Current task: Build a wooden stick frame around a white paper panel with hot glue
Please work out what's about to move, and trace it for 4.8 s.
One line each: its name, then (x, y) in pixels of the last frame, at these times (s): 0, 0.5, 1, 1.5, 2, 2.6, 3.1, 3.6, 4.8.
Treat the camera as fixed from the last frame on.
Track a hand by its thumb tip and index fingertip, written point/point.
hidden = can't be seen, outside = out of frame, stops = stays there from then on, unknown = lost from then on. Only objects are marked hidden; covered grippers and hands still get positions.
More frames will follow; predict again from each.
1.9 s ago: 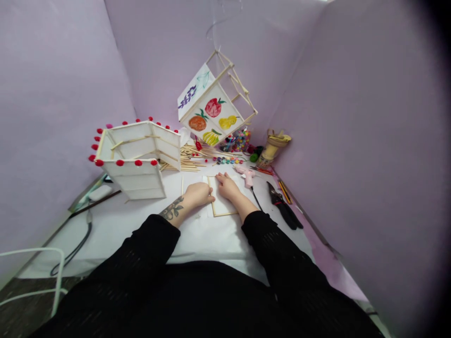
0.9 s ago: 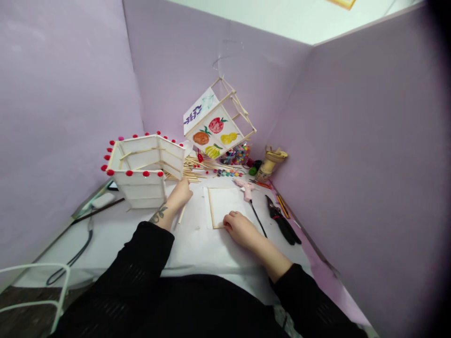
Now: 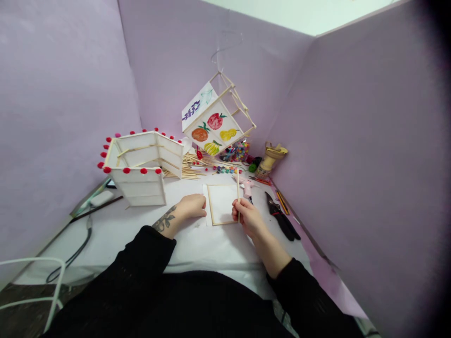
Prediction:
wooden stick: (238, 196) (240, 196) (225, 220) (185, 241) (237, 201) (215, 213) (216, 212) (238, 214) (233, 201)
white paper panel with stick border: (224, 204) (224, 204) (228, 203) (221, 202) (217, 203) stops
left hand: (203, 214)/(202, 211) (190, 182)/(188, 184) (204, 185)/(201, 182) (199, 182)/(199, 184) (195, 186)/(200, 184) (195, 200)/(195, 195) (195, 200)/(194, 196) (195, 200)/(194, 197) (226, 219)/(227, 224)
right hand: (233, 202)/(235, 205) (235, 202)/(236, 206) (225, 224)/(222, 227) (203, 239)/(198, 236) (233, 208)/(228, 211) (218, 217)/(211, 206) (218, 215)/(212, 202) (246, 222)/(237, 219) (231, 202)/(230, 205)

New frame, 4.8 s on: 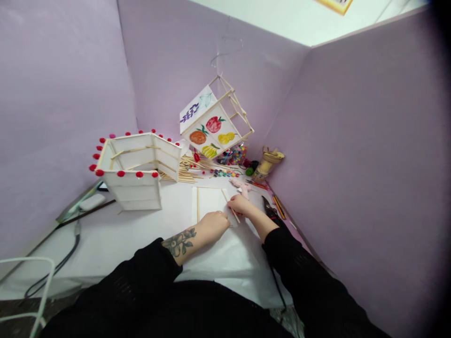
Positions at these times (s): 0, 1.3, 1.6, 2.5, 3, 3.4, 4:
left hand: (224, 224)/(224, 230) (224, 224)/(223, 230) (225, 224)/(227, 229) (223, 225)/(222, 230) (223, 225)/(222, 230) (225, 227)/(225, 230) (188, 197)/(190, 198)
right hand: (228, 206)/(228, 209) (226, 203)/(225, 203) (227, 202)/(225, 200) (233, 225)/(228, 218) (234, 225)/(233, 221) (233, 226)/(227, 227) (243, 218)/(234, 218)

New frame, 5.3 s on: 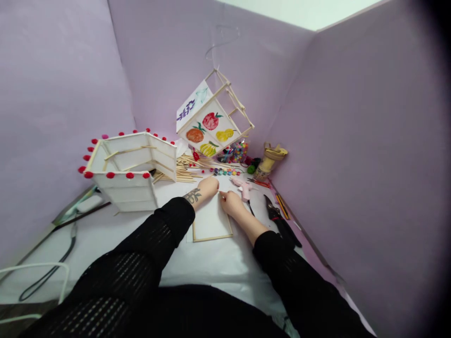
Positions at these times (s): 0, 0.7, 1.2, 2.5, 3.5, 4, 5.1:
left hand: (216, 190)/(217, 190) (216, 191)/(217, 190) (216, 191)/(217, 191) (215, 191)/(217, 191) (215, 190)/(218, 191) (221, 219)/(220, 220) (211, 191)/(214, 190)
right hand: (223, 199)/(219, 195) (223, 200)/(219, 200) (222, 200)/(220, 198) (225, 201)/(219, 200) (231, 235)/(224, 223) (231, 230)/(229, 222) (224, 196)/(222, 196)

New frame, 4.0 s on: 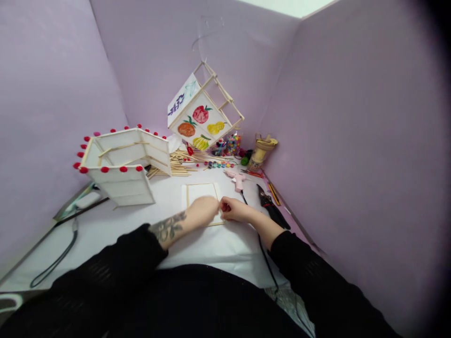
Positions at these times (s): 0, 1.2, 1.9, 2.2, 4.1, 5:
left hand: (215, 208)/(214, 210) (205, 183)/(208, 183) (210, 184)/(212, 184) (200, 176)/(205, 175) (216, 206)/(216, 196) (215, 202)/(217, 194)
right hand: (224, 218)/(223, 211) (218, 187)/(216, 188) unknown

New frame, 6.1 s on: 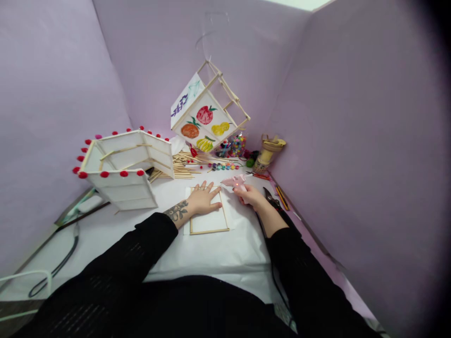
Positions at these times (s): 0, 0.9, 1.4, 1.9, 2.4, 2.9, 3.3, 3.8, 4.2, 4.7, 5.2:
pink hot glue gun: (236, 184) (234, 185) (233, 185) (233, 186) (234, 185) (235, 186) (235, 186) (237, 187) (239, 188) (248, 221) (248, 223)

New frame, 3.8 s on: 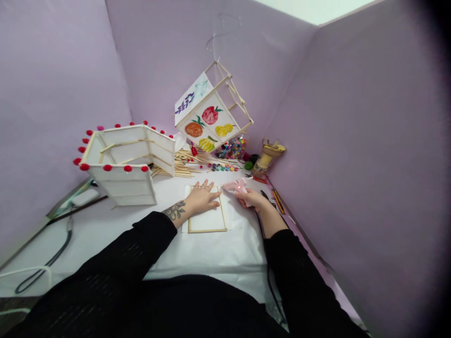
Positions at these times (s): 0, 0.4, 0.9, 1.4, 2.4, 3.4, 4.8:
pink hot glue gun: (236, 189) (239, 190) (247, 223) (247, 224) (250, 225) stops
left hand: (219, 203)/(220, 193) (212, 204)/(214, 205) (216, 230)/(215, 229) stops

